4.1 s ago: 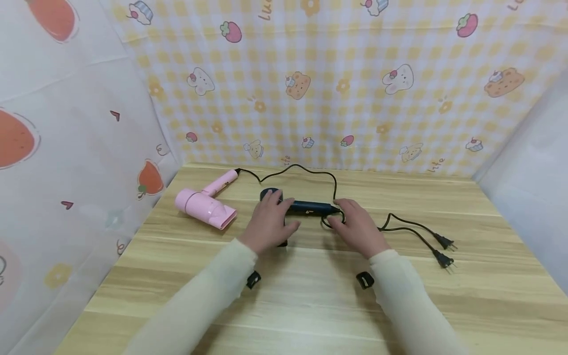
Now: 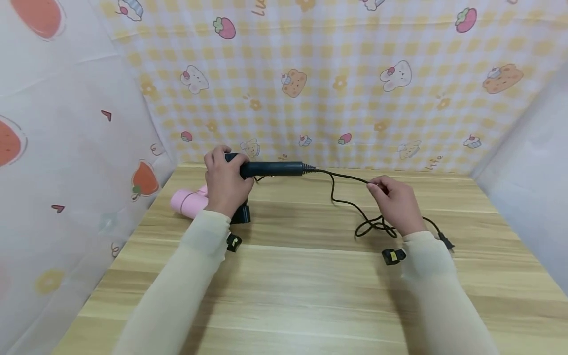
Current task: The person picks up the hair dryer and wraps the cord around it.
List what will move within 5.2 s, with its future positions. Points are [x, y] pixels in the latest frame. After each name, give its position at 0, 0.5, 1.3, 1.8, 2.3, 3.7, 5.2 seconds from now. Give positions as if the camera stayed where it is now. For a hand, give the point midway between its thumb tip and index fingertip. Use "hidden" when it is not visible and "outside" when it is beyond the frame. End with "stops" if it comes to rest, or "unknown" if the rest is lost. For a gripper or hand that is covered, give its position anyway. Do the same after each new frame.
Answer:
dark teal hair dryer with black cord: [253, 169] [259, 185] [269, 197] [270, 198] [267, 197] [255, 191] [239, 188]
left hand: [244, 168] [249, 185] [258, 198] [259, 198] [258, 198] [244, 192] [227, 188]
right hand: [365, 186] [383, 190] [344, 226] [331, 225] [344, 208] [373, 209] [496, 113]

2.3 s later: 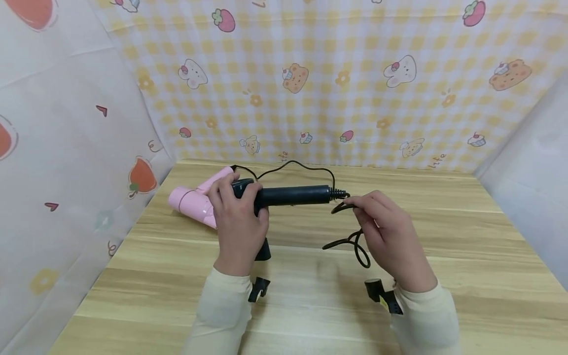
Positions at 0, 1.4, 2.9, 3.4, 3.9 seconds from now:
dark teal hair dryer with black cord: [267, 196] [254, 190] [238, 186] stops
left hand: [258, 197] [243, 191] [225, 187] [230, 189] [229, 190]
right hand: [347, 208] [376, 208] [505, 110] unknown

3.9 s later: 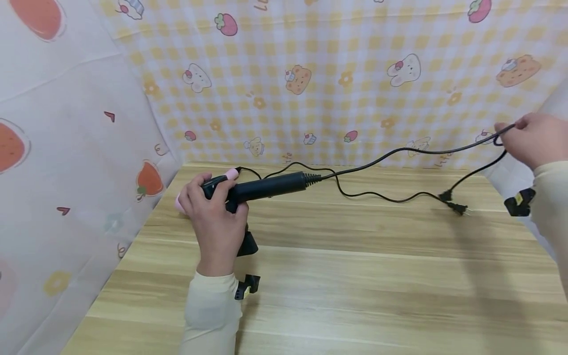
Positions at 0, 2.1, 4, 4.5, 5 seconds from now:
dark teal hair dryer with black cord: [246, 190] [241, 193] [238, 192] [228, 191] [246, 193]
left hand: [233, 193] [230, 194] [225, 194] [219, 192] [235, 192]

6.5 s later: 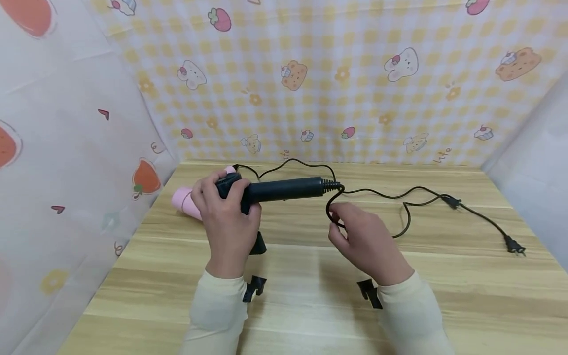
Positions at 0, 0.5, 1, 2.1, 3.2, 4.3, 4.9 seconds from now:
dark teal hair dryer with black cord: [258, 192] [267, 196] [279, 200] [275, 200] [262, 194] [283, 205] [277, 201]
left hand: [246, 191] [258, 194] [269, 197] [265, 197] [251, 192] [276, 200] [269, 195]
right hand: [330, 220] [332, 215] [351, 201] [346, 202] [328, 234] [348, 204] [336, 219]

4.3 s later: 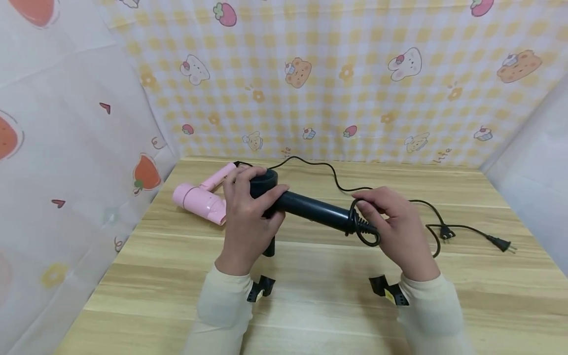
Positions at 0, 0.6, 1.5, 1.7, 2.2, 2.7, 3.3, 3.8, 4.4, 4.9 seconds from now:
dark teal hair dryer with black cord: [288, 202] [283, 198] [269, 193] [269, 192] [269, 192] [279, 198] [282, 200] [282, 202] [284, 201] [287, 209]
left hand: [281, 198] [275, 193] [260, 187] [260, 187] [260, 187] [270, 194] [273, 196] [274, 200] [275, 196] [275, 204]
right hand: [354, 202] [340, 217] [321, 224] [323, 230] [330, 233] [341, 221] [350, 212] [349, 212] [356, 205] [356, 203]

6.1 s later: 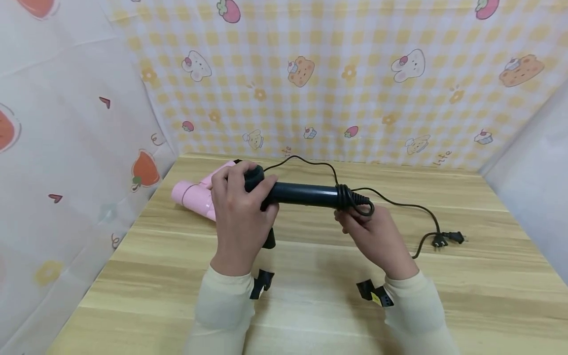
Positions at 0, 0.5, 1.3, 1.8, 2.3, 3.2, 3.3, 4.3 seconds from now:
dark teal hair dryer with black cord: [280, 192] [280, 193] [289, 199] [293, 201] [294, 203] [294, 203] [294, 202] [290, 198]
left hand: [271, 187] [272, 187] [281, 194] [286, 196] [287, 198] [288, 196] [287, 196] [283, 192]
right hand: [337, 220] [329, 239] [349, 224] [358, 203] [359, 203] [356, 206] [355, 206] [344, 215]

